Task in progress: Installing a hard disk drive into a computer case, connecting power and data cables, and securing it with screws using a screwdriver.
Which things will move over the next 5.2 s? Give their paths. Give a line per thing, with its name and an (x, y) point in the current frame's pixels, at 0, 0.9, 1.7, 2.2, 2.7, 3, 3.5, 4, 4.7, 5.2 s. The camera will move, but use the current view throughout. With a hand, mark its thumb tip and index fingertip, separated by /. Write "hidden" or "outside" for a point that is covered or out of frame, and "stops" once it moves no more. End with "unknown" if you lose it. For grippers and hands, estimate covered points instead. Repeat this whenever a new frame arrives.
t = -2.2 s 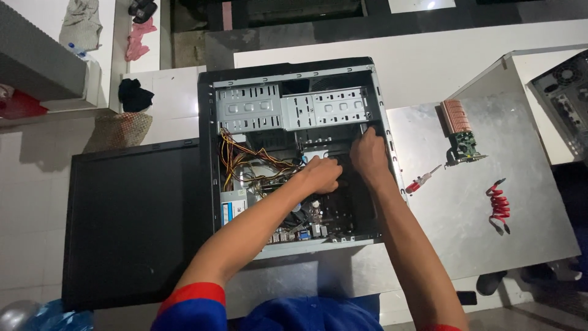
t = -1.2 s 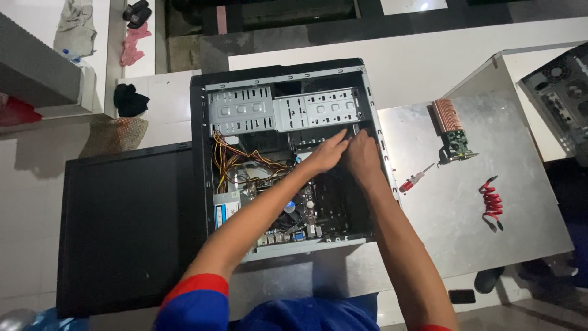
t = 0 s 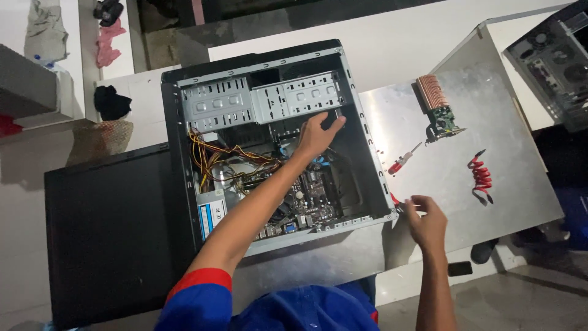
small screwdriver with red and clear handle: (403, 159) (415, 148) (404, 158) (411, 156) (406, 164) stops
small metal screw: hidden hidden hidden hidden hidden hidden (395, 123) (322, 144) (308, 134) (299, 127)
left hand: (344, 119)/(327, 116) (346, 119)/(326, 115) (347, 118)/(326, 114) (346, 119)/(326, 115) (345, 119)/(325, 115) (346, 120)/(326, 115) (334, 132)/(335, 125) (321, 151)/(324, 141) (283, 132)/(293, 135) (292, 139)/(295, 130)
right hand: (406, 202)/(412, 198) (381, 153)/(382, 154) (418, 157)/(419, 152) (406, 168)/(416, 167) (403, 163)/(405, 163) (399, 165)/(399, 166) (394, 127)/(396, 120) (330, 155)/(328, 136) (393, 197)/(403, 189) (399, 200)/(404, 195)

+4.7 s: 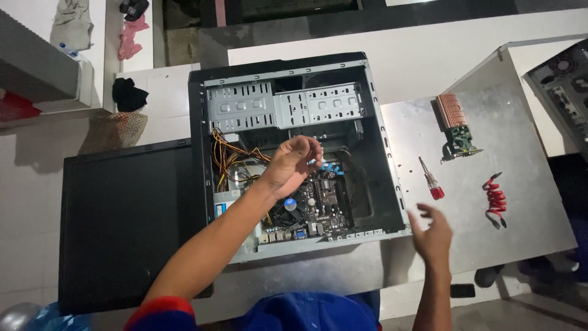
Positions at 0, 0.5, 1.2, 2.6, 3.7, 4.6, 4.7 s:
large screwdriver with flag-patterned handle: hidden (414, 209) (405, 164) (387, 165) (382, 160) (440, 117) (432, 112)
small metal screw: (333, 144) (324, 136) (334, 153) (327, 144) (325, 140) (380, 114) (376, 112)
left hand: (308, 140)/(317, 144) (316, 148)/(320, 139) (330, 156)/(333, 154) (327, 146)/(329, 143) (320, 143)/(324, 137) (366, 135)/(352, 124) (365, 135)/(353, 123)
right hand: (408, 214)/(419, 206) (413, 217)/(418, 212) (387, 161)/(404, 154) (387, 166)/(399, 152) (395, 171)/(404, 156) (438, 109)/(450, 109) (429, 104)/(439, 105)

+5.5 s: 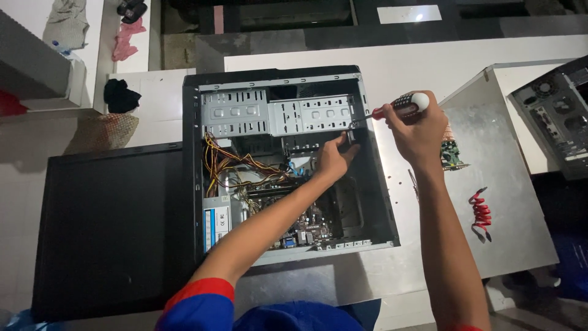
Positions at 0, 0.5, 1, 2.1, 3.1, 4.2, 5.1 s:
large screwdriver with flag-patterned handle: (390, 110) (386, 109) (369, 102) stops
right hand: (384, 102)/(403, 99) (378, 104)/(403, 98) (378, 87)/(397, 84) (396, 92)/(377, 87) (376, 87)/(394, 83) (373, 103)/(374, 71) (366, 76)/(404, 94)

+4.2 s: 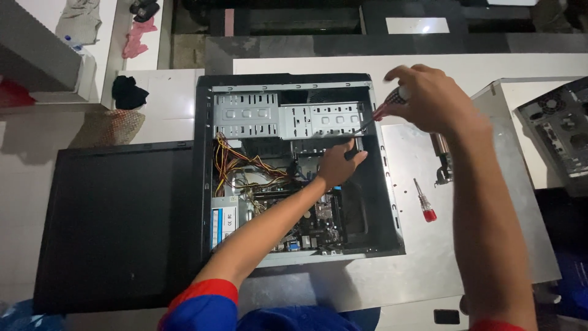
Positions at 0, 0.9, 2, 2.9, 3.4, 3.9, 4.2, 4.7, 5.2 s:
large screwdriver with flag-patterned handle: (382, 109) (380, 109) (376, 105) (379, 106) (377, 107) (426, 105) (517, 173) (413, 209) (424, 212)
right hand: (385, 111)/(388, 80) (380, 84)/(416, 103) (384, 90)/(393, 87) (392, 91)/(403, 103) (382, 90)/(393, 87) (409, 108)/(425, 99) (489, 164)/(505, 172) (404, 215)/(416, 207) (408, 212)/(419, 205)

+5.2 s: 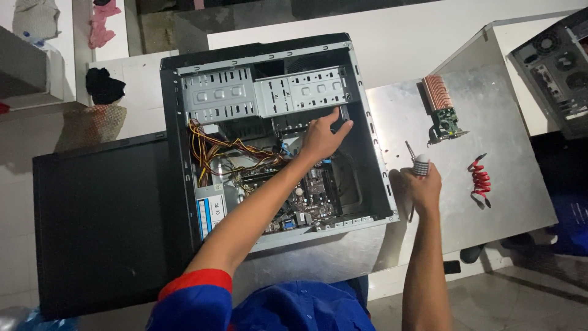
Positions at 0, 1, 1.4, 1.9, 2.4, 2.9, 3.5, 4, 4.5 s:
large screwdriver with flag-patterned handle: (419, 175) (446, 160) (359, 133) (354, 129) (371, 127) (364, 129) (355, 127) (352, 121) (350, 120)
small metal screw: hidden (413, 205) (328, 136) (313, 133) (308, 128) (304, 121) (299, 118) (296, 112) (293, 108)
left hand: (352, 127)/(337, 113) (347, 132)/(339, 122) (323, 142)/(328, 130) (310, 134)/(313, 129) (306, 131)/(308, 123) (301, 121)/(305, 120) (296, 117)/(299, 116) (294, 111)/(296, 108) (292, 110)/(293, 102)
right hand: (403, 176)/(413, 167) (422, 148)/(436, 144) (329, 141)/(343, 138) (336, 124)/(337, 137) (398, 115)/(377, 119) (373, 124)/(367, 123) (342, 128)/(352, 118) (378, 115)/(364, 120) (369, 117)/(364, 119)

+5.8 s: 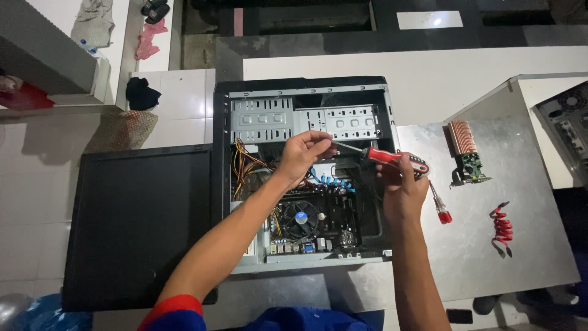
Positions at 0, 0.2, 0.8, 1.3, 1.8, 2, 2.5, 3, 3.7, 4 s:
large screwdriver with flag-patterned handle: (383, 157) (383, 157) (384, 158) (397, 155) (433, 110) (426, 103) (412, 96) (403, 94) (396, 91) (393, 86)
small metal screw: (334, 141) (333, 141) (334, 144) (344, 136) (381, 109) (375, 109) hidden hidden hidden hidden
left hand: (330, 142)/(332, 136) (329, 142)/(330, 137) (331, 145)/(332, 138) (338, 146)/(339, 144) (356, 185)/(363, 163) (365, 183)/(382, 152) (366, 183)/(372, 165) (356, 191)/(373, 163) (329, 196)/(337, 165) (328, 195)/(336, 162)
right hand: (403, 157)/(397, 159) (403, 157)/(397, 159) (406, 157)/(399, 160) (421, 155)/(416, 158) (446, 101)/(461, 103) (433, 89)/(445, 94) (412, 84)/(430, 87) (393, 89)/(420, 69) (408, 76)/(425, 61) (395, 82)/(410, 54)

